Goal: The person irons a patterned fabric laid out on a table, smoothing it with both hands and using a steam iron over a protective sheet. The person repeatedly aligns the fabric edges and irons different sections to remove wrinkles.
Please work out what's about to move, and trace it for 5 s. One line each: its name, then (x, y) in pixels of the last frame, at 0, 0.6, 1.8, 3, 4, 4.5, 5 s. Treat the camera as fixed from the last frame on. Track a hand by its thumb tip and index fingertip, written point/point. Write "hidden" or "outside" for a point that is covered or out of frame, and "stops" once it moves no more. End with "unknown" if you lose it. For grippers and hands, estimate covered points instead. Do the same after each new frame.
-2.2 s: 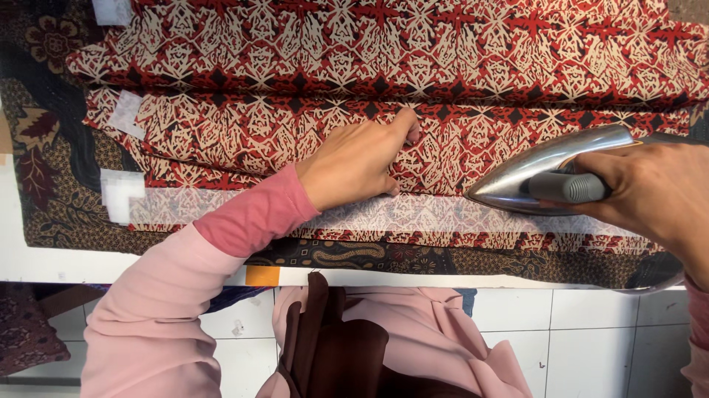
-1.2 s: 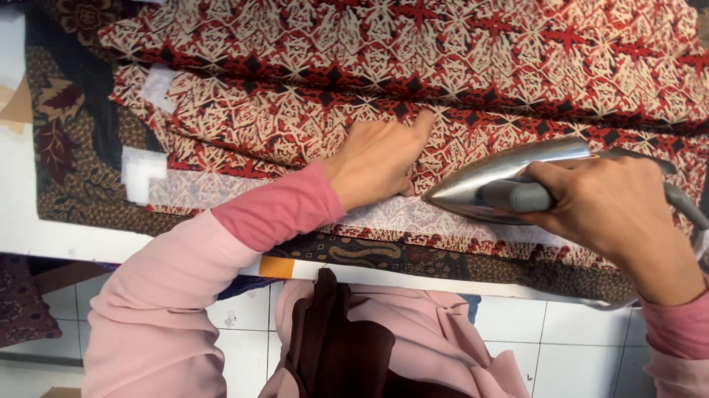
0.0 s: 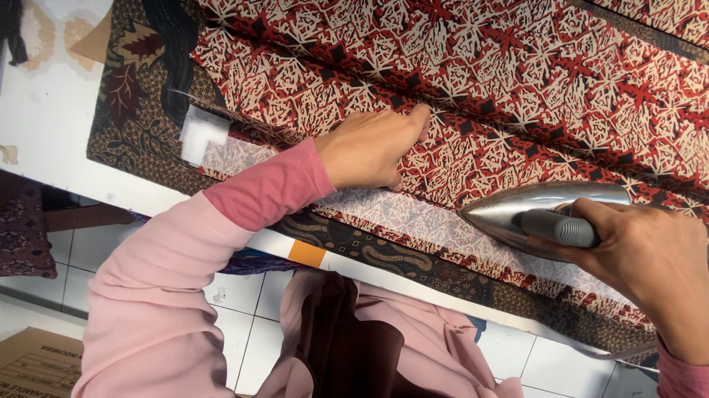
steam iron with gray handle: (559, 222) (543, 217) (479, 199) (430, 179) (403, 174) stops
left hand: (396, 185)/(414, 128) (385, 163)/(411, 120) (317, 162)/(334, 100) (303, 159)/(317, 81) (244, 133)/(238, 66) (249, 128)/(248, 71) (247, 138)/(243, 79)
right hand: (541, 239)/(582, 231) (531, 234)/(567, 222) (461, 216)/(501, 196) (406, 195)/(451, 173) (383, 186)/(421, 148) stops

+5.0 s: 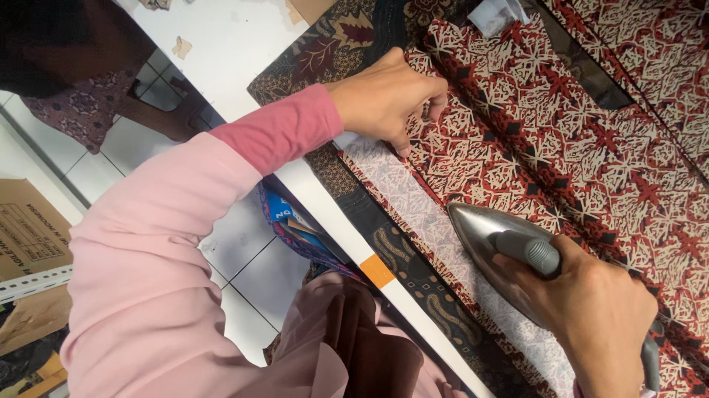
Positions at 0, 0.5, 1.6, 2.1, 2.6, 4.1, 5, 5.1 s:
steam iron with gray handle: (522, 261) (522, 259) (458, 193) (469, 172) outside outside stops
red and cream batik fabric panel with white strip: (593, 238) (593, 238) (593, 238) (593, 238) (593, 238) (610, 260) (633, 295) (634, 302)
left hand: (403, 161)/(431, 117) (398, 155)/(423, 115) (374, 128)/(394, 85) (484, 87)/(503, 72) (414, 202)/(420, 188) (587, 233)/(608, 227) (566, 315)/(598, 316) (570, 308)/(605, 297)
right hand: (500, 261)/(546, 249) (500, 263)/(545, 247) (440, 191)/(490, 183) (462, 172)/(502, 165) outside outside outside outside

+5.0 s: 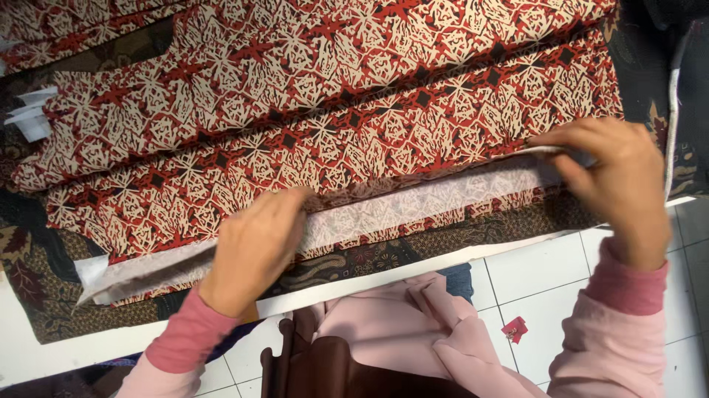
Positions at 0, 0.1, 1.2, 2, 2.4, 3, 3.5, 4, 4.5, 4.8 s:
red and cream batik fabric panel with white strip: (332, 127) (337, 131) (339, 112) (344, 108) (331, 103) (307, 118) stops
left hand: (298, 217)/(307, 191) (292, 211)/(294, 176) (467, 153)/(457, 105) (468, 159)/(467, 110) (465, 157)/(511, 116) (473, 146)/(526, 137) (479, 149)/(523, 142) (472, 150)/(523, 145) (468, 154)/(518, 145) (470, 155)/(521, 148)
right hand: (552, 158)/(539, 140) (569, 135)/(575, 119) (548, 118)/(600, 69) (546, 121)/(615, 66) (548, 117)/(626, 52) (554, 117)/(638, 60) (556, 119)/(642, 60) (600, 117)/(647, 79) (519, 165)/(560, 115) (510, 169)/(557, 122)

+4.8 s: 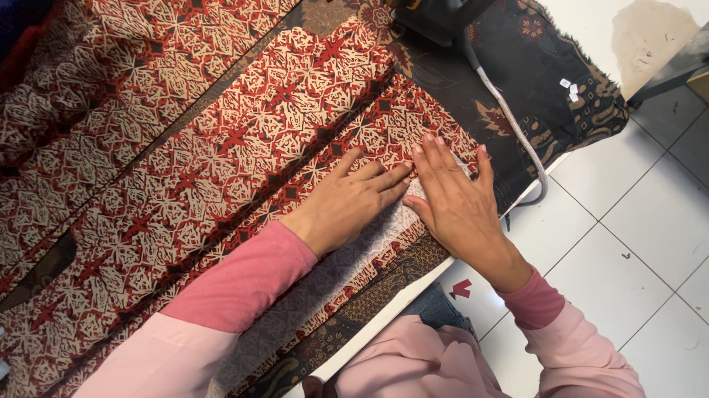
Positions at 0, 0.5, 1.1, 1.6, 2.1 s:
steam iron with gray handle: (439, 19) (439, 19) (474, 17) (471, 99) (403, 148)
left hand: (369, 205)/(406, 179) (374, 207)/(408, 179) (384, 202)/(409, 176) (341, 213)/(346, 174) (337, 239)/(304, 208)
right hand: (406, 201)/(417, 149) (405, 218)/(412, 155) (463, 1)/(480, 4) (472, 130)/(464, 98) (409, 182)/(402, 152)

